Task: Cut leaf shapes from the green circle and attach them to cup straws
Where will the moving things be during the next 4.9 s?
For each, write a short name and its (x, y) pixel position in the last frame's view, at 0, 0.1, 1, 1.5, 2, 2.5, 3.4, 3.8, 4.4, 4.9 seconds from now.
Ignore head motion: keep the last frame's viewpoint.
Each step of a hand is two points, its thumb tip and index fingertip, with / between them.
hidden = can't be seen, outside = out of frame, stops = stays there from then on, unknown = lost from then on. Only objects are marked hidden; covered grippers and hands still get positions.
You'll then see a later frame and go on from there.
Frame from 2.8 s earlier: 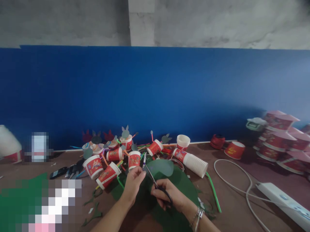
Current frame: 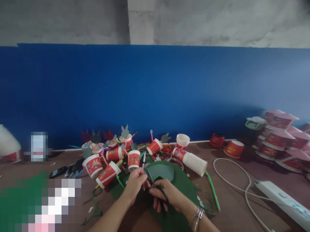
black-handled scissors: (154, 184) (154, 184) (158, 184) (158, 184) (159, 184) (159, 185) (161, 183) (169, 169) (168, 169) (167, 171)
small dark green cutout piece: (157, 173) (158, 173) (156, 173) (156, 173) (155, 174) (155, 174) (152, 172) (154, 170) (156, 169) (145, 164)
left hand: (149, 174)/(145, 178) (148, 175)/(145, 178) (151, 177)/(145, 181) (151, 177)/(145, 179) (151, 177)/(145, 179) (150, 177)/(145, 179) (149, 177)/(143, 179) (149, 177)/(143, 178) (147, 193)/(139, 188) (145, 167)/(142, 172)
right hand: (149, 190)/(150, 195) (150, 189)/(150, 195) (158, 189)/(155, 195) (156, 189)/(155, 195) (157, 189)/(156, 196) (157, 189)/(156, 196) (156, 188)/(157, 192) (159, 172)/(162, 168) (161, 175)/(164, 169) (158, 173)/(158, 169)

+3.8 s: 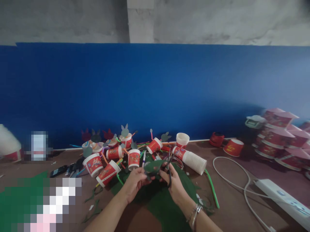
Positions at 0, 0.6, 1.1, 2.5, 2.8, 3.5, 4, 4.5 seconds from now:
black-handled scissors: (169, 168) (168, 168) (166, 169) (155, 181) (154, 181) (153, 181) (153, 183) (166, 168)
small dark green cutout piece: (154, 169) (156, 167) (145, 163) (142, 165) (142, 166) (141, 165) (138, 163) (148, 168)
left hand: (148, 175)/(143, 176) (147, 191)/(139, 186) (144, 166)/(142, 171) (147, 169)/(148, 181) (147, 168)/(148, 181) (147, 168)/(148, 179) (143, 166)/(143, 181) (149, 175)/(147, 183)
right hand: (158, 171)/(161, 167) (160, 174)/(164, 168) (158, 172)/(158, 168) (147, 186)/(149, 188) (147, 185)/(149, 189) (145, 184)/(149, 189) (146, 187)/(149, 192) (158, 173)/(160, 167)

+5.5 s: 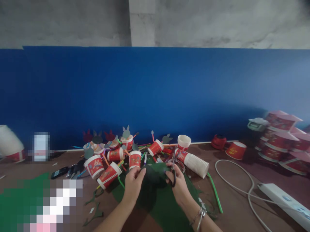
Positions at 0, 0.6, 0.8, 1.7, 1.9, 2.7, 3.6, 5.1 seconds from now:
black-handled scissors: (173, 168) (170, 171) (165, 176) (156, 180) stops
small dark green cutout piece: (155, 174) (155, 174) (156, 179) (151, 172) stops
left hand: (146, 170)/(142, 178) (147, 172)/(144, 167) (156, 180)/(153, 182) (152, 175)/(152, 179) (152, 175)/(152, 179) (153, 175)/(153, 177) (151, 171)/(151, 178) (153, 172)/(152, 170)
right hand: (165, 172)/(167, 167) (163, 175)/(164, 168) (159, 180)/(159, 172) (150, 185)/(150, 186) (150, 185)/(152, 187) (151, 183)/(153, 187) (149, 186)/(152, 187) (149, 185)/(151, 187)

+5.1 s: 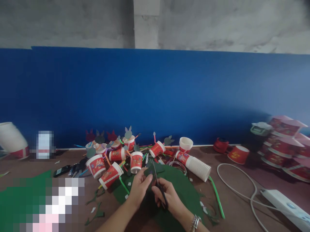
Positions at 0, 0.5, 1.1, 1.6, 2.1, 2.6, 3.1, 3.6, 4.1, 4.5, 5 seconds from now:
left hand: (154, 174)/(154, 171) (153, 173)/(152, 171) (155, 175)/(153, 170) (152, 173)/(152, 178) (154, 175)/(153, 181) (153, 174)/(152, 180) (151, 173)/(150, 180) (151, 173)/(149, 181) (150, 171)/(147, 181) (152, 173)/(153, 178) (151, 172)/(149, 181)

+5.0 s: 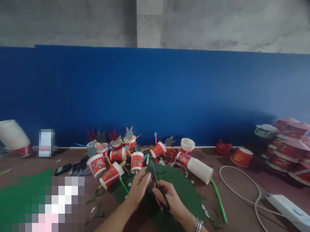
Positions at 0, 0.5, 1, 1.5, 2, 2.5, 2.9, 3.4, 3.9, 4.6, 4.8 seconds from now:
left hand: (151, 173)/(150, 182) (155, 176)/(155, 176) (154, 177)/(156, 176) (154, 176)/(154, 175) (152, 173)/(151, 178) (153, 175)/(153, 181) (151, 173)/(152, 176) (155, 177)/(157, 175) (154, 175)/(155, 174) (154, 177)/(156, 178) (153, 176)/(154, 182)
right hand: (151, 188)/(154, 192) (151, 189)/(153, 193) (150, 190)/(154, 193) (151, 189)/(153, 193) (150, 189)/(153, 193) (152, 187)/(153, 182) (151, 187)/(153, 178) (151, 190)/(153, 179) stops

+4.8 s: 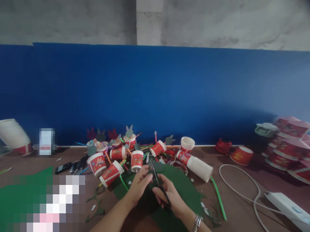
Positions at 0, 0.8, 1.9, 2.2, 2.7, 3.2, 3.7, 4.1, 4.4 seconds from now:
black-handled scissors: (158, 182) (158, 183) (157, 184) (157, 184) (158, 185) (166, 180) (167, 163) (160, 161) (158, 161)
small dark green cutout piece: (152, 174) (152, 175) (151, 177) (151, 178) (152, 181) (156, 177) (153, 185) (149, 182) (150, 182)
left hand: (153, 175)/(154, 180) (152, 174)/(151, 181) (152, 174)/(147, 181) (151, 175)/(145, 181) (150, 176)/(144, 181) (152, 176)/(155, 179) (147, 192)/(147, 188) (143, 181)/(147, 180) (145, 181)/(149, 181)
right hand: (151, 188)/(152, 179) (151, 188)/(151, 180) (151, 189)/(151, 182) (151, 191)/(151, 182) (153, 193)/(152, 184) (157, 182)/(160, 171) (169, 171)/(168, 162) (165, 169)/(160, 158) (161, 169)/(160, 159)

